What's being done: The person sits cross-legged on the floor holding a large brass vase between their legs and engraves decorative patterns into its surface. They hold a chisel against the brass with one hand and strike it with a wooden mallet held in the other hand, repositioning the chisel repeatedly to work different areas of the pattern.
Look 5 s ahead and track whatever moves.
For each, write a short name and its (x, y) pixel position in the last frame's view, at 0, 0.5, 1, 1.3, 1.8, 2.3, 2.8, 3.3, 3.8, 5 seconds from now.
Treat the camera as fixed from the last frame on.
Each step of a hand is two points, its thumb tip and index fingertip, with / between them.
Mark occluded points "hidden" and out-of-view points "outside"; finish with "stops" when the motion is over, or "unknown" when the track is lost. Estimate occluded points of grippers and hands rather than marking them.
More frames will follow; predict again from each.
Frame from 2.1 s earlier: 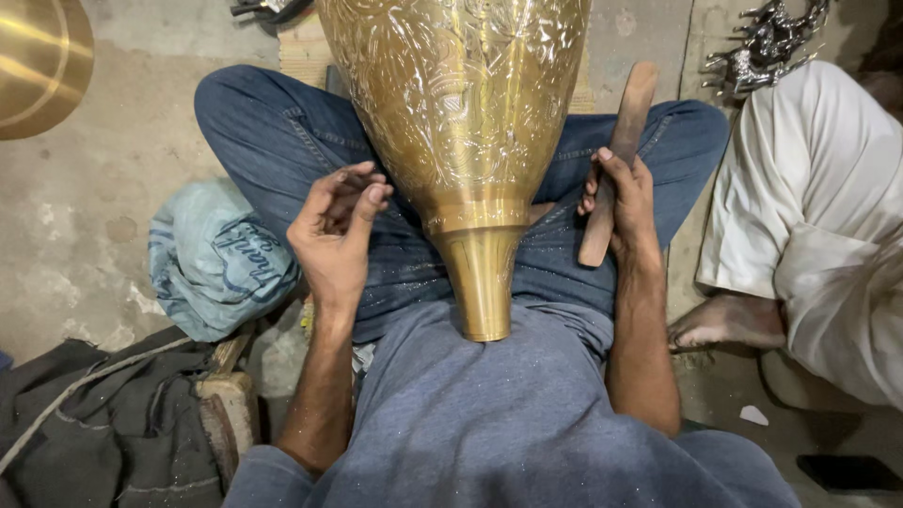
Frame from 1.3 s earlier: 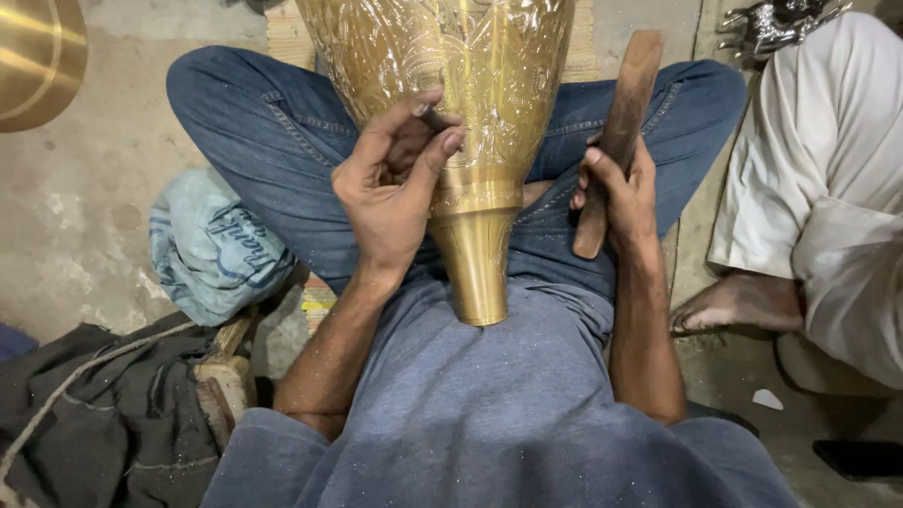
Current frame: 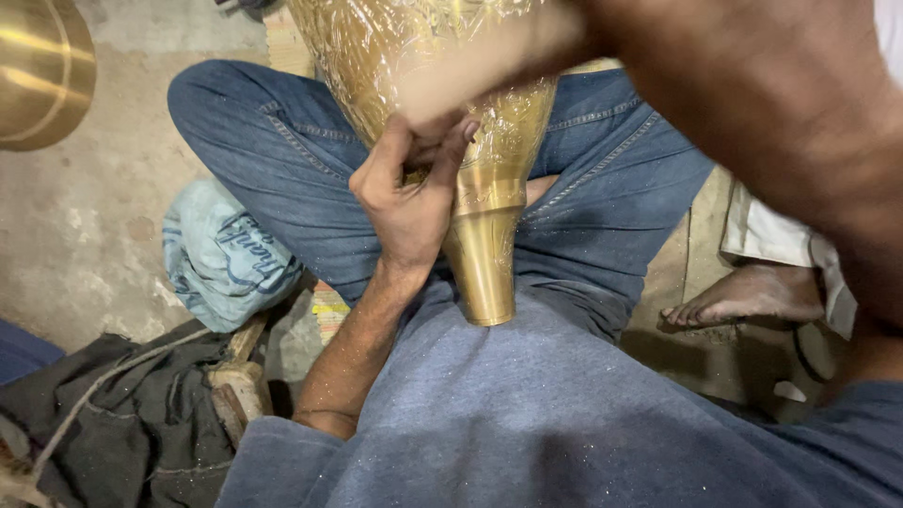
flat wooden mallet stick: hidden (602, 2) outside outside outside outside outside outside outside (631, 33)
small dark steel chisel: hidden (455, 101) (452, 97) (454, 93) hidden hidden hidden hidden hidden (499, 77)
left hand: (465, 130)/(437, 99) (467, 118)/(441, 95) (466, 116)/(442, 88) (467, 111)/(445, 81) (468, 106)/(448, 72) (473, 100)/(451, 66) (474, 100)/(452, 66) (478, 102)/(453, 74) (476, 95)/(458, 63) (498, 96)/(498, 51)

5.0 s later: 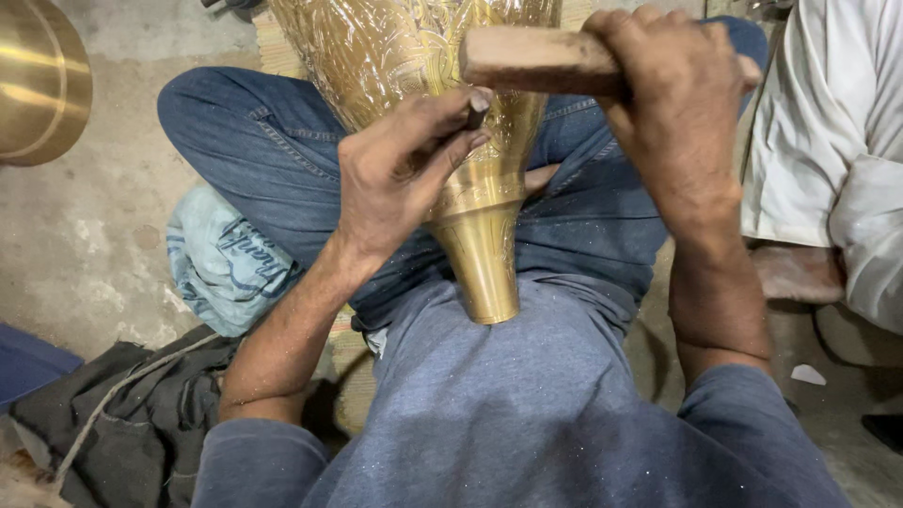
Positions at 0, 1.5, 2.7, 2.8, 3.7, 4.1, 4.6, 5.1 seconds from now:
flat wooden mallet stick: (610, 65) (657, 33) (629, 34) (627, 39) (625, 41) (604, 79) (581, 100) (600, 59)
small dark steel chisel: (474, 119) (472, 117) (467, 113) (468, 116) (463, 131) (264, 103) (438, 144) (445, 137)
left hand: (475, 135)/(471, 96) (476, 141)/(470, 91) (468, 145)/(459, 93) (470, 145)/(461, 94) (463, 155)/(455, 108) (296, 112)/(267, 81) (448, 161)/(427, 127) (453, 154)/(433, 116)
right hand: (607, 78)/(604, 36) (643, 70)/(643, 38) (610, 67)/(622, 34) (612, 68)/(627, 28) (589, 83)/(612, 59) (600, 88)/(622, 65) (574, 111)/(584, 84) (604, 63)/(603, 47)

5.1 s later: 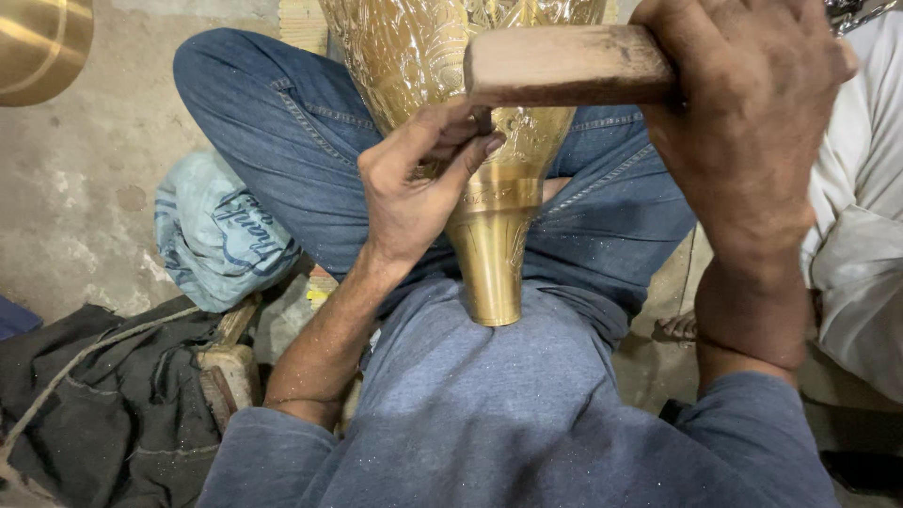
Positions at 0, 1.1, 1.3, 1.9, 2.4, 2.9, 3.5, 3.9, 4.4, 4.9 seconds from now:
flat wooden mallet stick: (656, 63) (660, 43) (649, 64) (642, 49) (640, 46) (629, 68) (651, 75) (646, 96) (639, 102) (680, 90)
left hand: (488, 142)/(476, 99) (492, 143)/(481, 99) (492, 144)/(481, 106) (492, 143)/(484, 105) (494, 149)/(484, 102) (494, 148)/(488, 112) (493, 148)/(487, 101) (494, 147)/(492, 100) stops
right hand: (658, 68)/(663, 51) (623, 69)/(645, 36) (656, 58)/(647, 46) (648, 69)/(652, 57) (634, 70)/(641, 56) (631, 68)/(649, 60) (649, 89)/(660, 72) (648, 103)/(664, 84) (640, 95)/(650, 89) (633, 111)/(651, 91)

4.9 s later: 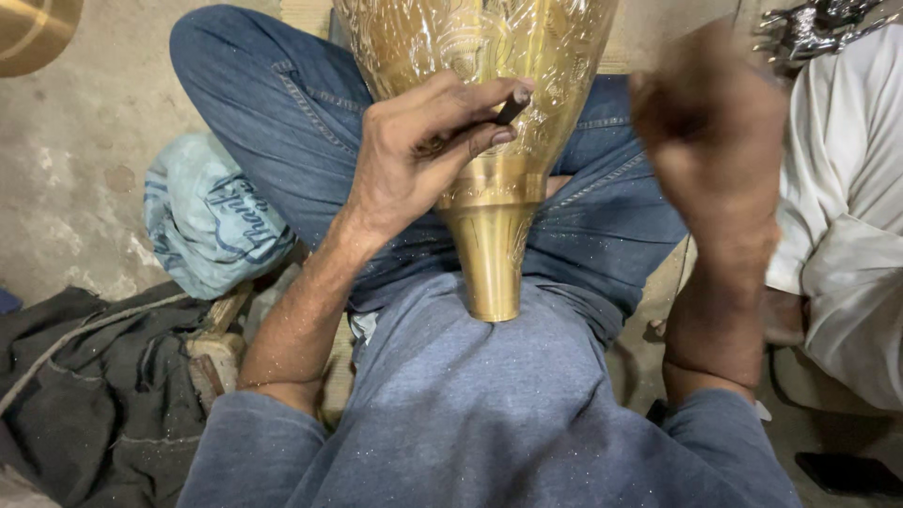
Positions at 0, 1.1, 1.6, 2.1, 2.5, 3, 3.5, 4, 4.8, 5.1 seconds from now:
flat wooden mallet stick: (691, 85) (648, 98) (751, 81) (680, 90) (771, 111) (652, 119) (758, 106) (644, 125) (645, 134) (697, 135)
small dark steel chisel: (509, 111) (513, 116) (514, 117) (516, 120) (518, 123) (511, 127) (519, 122) (513, 129) (513, 135) (515, 137)
left hand: (501, 137)/(508, 84) (507, 142)/(514, 92) (504, 142)/(519, 92) (506, 146)/(521, 95) (510, 146)/(529, 97) (511, 146)/(525, 99) (509, 145)/(531, 101) (508, 145)/(529, 99) (504, 154)/(530, 110) (501, 159)/(522, 118)
right hand: (642, 105)/(662, 84) (651, 100)/(668, 94) (662, 81)/(687, 74) (675, 87)/(691, 91) (698, 65)/(753, 39) (660, 103)/(673, 93) (677, 81)/(704, 77) (642, 128)/(661, 102) (632, 114)/(642, 115) (625, 129)/(647, 108)

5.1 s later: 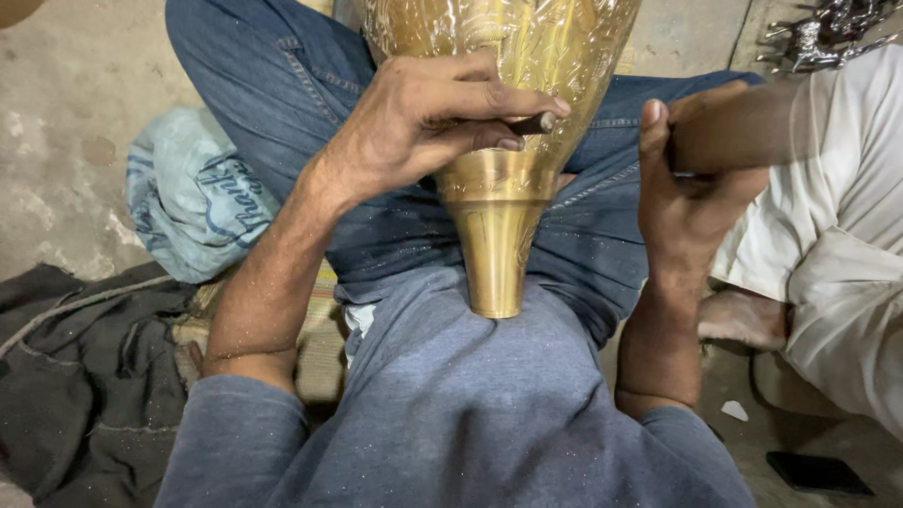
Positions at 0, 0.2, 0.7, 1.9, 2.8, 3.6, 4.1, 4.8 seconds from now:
flat wooden mallet stick: (720, 137) (697, 132) (713, 145) (675, 118) (701, 112) (827, 62) (794, 68) (746, 82)
small dark steel chisel: (529, 126) (531, 128) (530, 135) (424, 104) (569, 72) (588, 76) stops
left hand: (512, 149)/(540, 104) (512, 151)/(545, 108) (508, 152)/(540, 113) (435, 112)/(407, 66) (562, 100)/(575, 48) (570, 109)/(599, 51) (567, 112)/(593, 46) (565, 113)/(593, 47)
right hand: (642, 127)/(669, 104) (666, 112)/(686, 113) (653, 115)/(701, 95) (642, 106)/(644, 113) (649, 116)/(658, 108) (728, 68)/(782, 34) (736, 96)/(766, 72) (719, 92)/(754, 73)

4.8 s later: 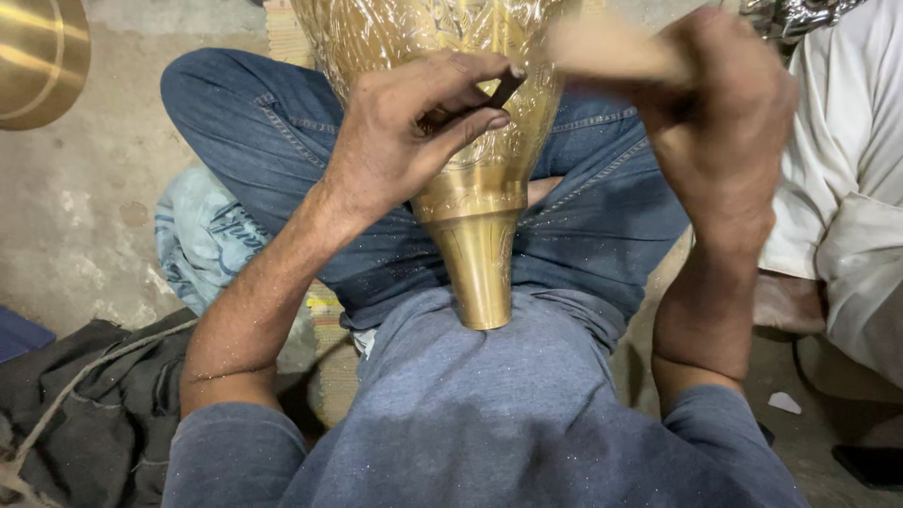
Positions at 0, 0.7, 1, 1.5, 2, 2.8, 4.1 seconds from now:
flat wooden mallet stick: (670, 66) (652, 78) (676, 48) (690, 48) (693, 43) (663, 74) (631, 95)
right hand: (650, 79)/(672, 57) (633, 89)/(663, 56) (633, 77)/(665, 58) (623, 88)/(665, 59) (621, 77)/(657, 48) (623, 88)/(653, 63) (620, 110)/(640, 91)

